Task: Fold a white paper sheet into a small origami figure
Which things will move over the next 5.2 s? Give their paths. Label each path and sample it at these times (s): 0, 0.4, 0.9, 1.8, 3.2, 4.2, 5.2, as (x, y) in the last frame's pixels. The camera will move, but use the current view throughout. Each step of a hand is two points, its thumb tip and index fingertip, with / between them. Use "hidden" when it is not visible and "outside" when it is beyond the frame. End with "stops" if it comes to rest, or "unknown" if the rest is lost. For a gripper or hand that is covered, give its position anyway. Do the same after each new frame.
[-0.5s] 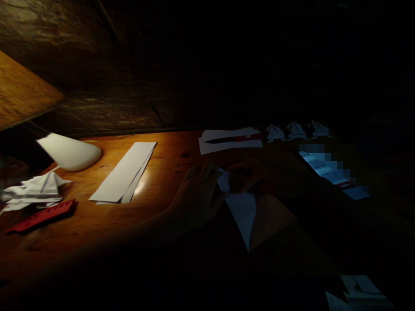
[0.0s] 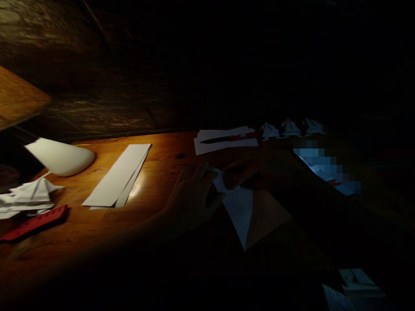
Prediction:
left hand: (221, 193)/(219, 176) (220, 193)/(218, 177) (221, 195)/(218, 178) (219, 191)/(222, 174) (218, 191)/(221, 175) (218, 190)/(224, 174) (219, 192)/(228, 183)
right hand: (241, 186)/(232, 192) (239, 188)/(232, 192) (240, 189)/(231, 193) (236, 179)/(225, 179) (237, 177)/(226, 177) (264, 175)/(257, 184) (258, 176)/(249, 184)

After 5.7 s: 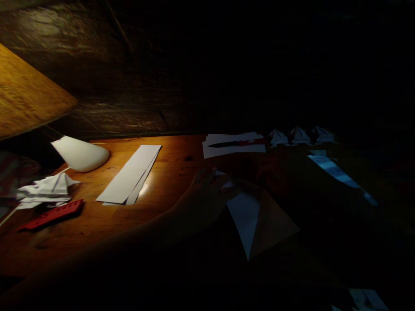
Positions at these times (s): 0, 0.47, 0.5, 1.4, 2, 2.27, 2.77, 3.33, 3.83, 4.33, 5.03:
partly folded white paper sheet: (255, 213) (255, 222) (255, 222) (254, 221) (253, 217) stops
left hand: (223, 196)/(240, 190) (233, 200)/(240, 197) (233, 200)/(241, 197) (228, 200)/(236, 190) (227, 204)/(233, 191) (227, 203)/(236, 189) (226, 203)/(233, 193) (227, 201)/(234, 191) (226, 202)/(233, 195) (221, 189)/(220, 180) (227, 197)/(215, 180)
right hand: (263, 178)/(258, 185) (249, 192)/(247, 196) (249, 192)/(247, 196) (252, 192)/(246, 197) (246, 190)/(244, 191) (247, 190)/(240, 188) (252, 189)/(250, 192) (267, 192)/(271, 200) (256, 191)/(257, 197) unknown

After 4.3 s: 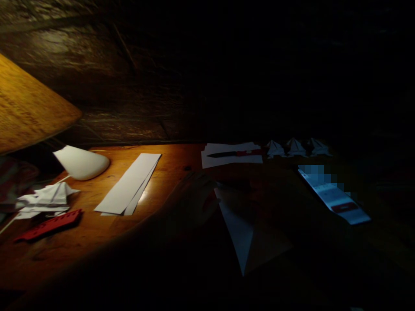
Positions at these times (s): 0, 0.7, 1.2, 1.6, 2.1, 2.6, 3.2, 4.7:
partly folded white paper sheet: (248, 229) (248, 228) (249, 227) (245, 219) (225, 205) (222, 216) (219, 212) (221, 220)
left hand: (218, 201)/(218, 191) (225, 208)/(213, 191) (225, 210)/(219, 183) (220, 193)/(214, 178) (220, 190)/(216, 175) (223, 201)/(223, 192) (217, 191)/(210, 192) (210, 195)/(218, 195)

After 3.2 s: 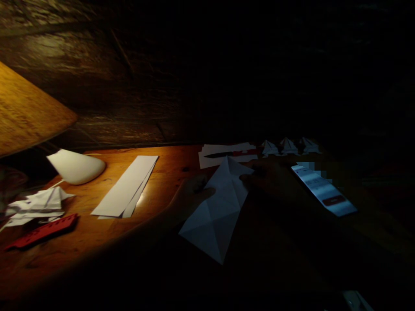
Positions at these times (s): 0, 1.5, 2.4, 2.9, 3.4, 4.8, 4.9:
partly folded white paper sheet: (218, 210) (220, 218) (222, 219) (224, 221) stops
left hand: (216, 189)/(208, 191) (208, 194)/(217, 194) (210, 194)/(219, 196) (208, 196)/(221, 194) (209, 198)/(213, 198) (213, 201)/(212, 204) (213, 201)/(212, 204)
right hand: (243, 174)/(241, 174) (248, 183)/(241, 184) (235, 194)/(229, 188) (233, 203)/(229, 186) (234, 203)/(230, 188) (236, 203)/(228, 191) (237, 203)/(227, 190)

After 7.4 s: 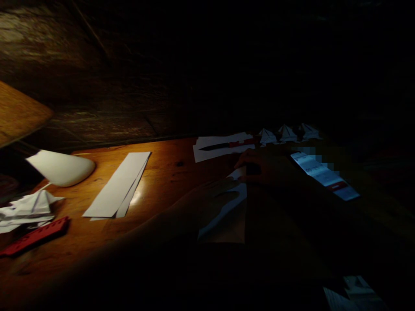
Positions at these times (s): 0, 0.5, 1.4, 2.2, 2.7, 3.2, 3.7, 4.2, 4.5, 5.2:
right hand: (240, 179)/(235, 168) (242, 173)/(236, 167) (249, 171)/(235, 172) (254, 168)/(236, 168) (255, 167)/(237, 167) (260, 166)/(242, 164) (250, 166)/(235, 158) (244, 175)/(234, 171) (245, 173)/(235, 173) (242, 175)/(235, 174)

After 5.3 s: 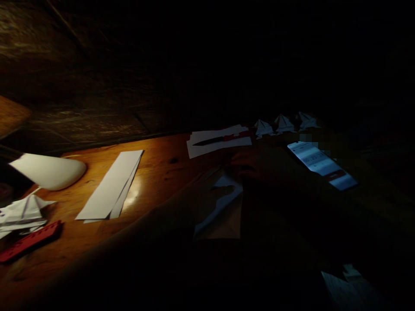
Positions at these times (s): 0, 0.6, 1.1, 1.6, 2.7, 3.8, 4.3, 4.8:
left hand: (223, 204)/(227, 189) (217, 201)/(227, 193) (216, 200)/(229, 194) (218, 199)/(228, 193) (218, 198)/(229, 193) (213, 195)/(229, 191) (209, 196)/(211, 183) (209, 193)/(210, 178)
right hand: (237, 169)/(230, 168) (240, 171)/(234, 170) (248, 172)/(242, 159) (246, 174)/(239, 159) (241, 165)/(228, 143) (231, 177)/(223, 158) (235, 179)/(223, 158) (234, 180)/(222, 162)

